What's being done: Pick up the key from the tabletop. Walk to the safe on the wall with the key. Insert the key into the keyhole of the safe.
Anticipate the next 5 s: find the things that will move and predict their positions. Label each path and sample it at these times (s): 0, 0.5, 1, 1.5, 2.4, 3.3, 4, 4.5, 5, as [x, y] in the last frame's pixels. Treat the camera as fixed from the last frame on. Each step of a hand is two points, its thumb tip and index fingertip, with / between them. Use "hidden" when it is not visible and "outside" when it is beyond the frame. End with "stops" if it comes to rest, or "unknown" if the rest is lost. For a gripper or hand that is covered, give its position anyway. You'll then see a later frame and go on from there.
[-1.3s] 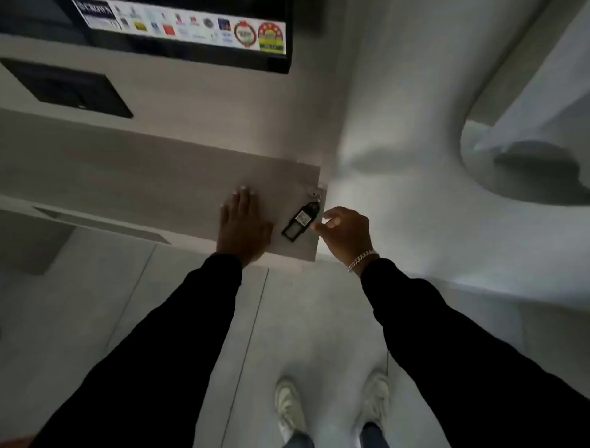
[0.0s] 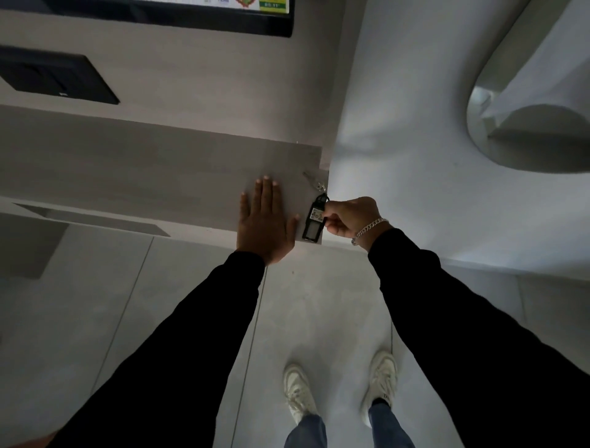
key with black tag: [316, 214] [444, 249] outside outside hidden hidden hidden hidden hidden
left hand: [294, 214]/[272, 184] [395, 216]/[376, 176] outside outside unknown
right hand: [322, 213]/[327, 216] [460, 245]/[450, 240] outside outside unknown

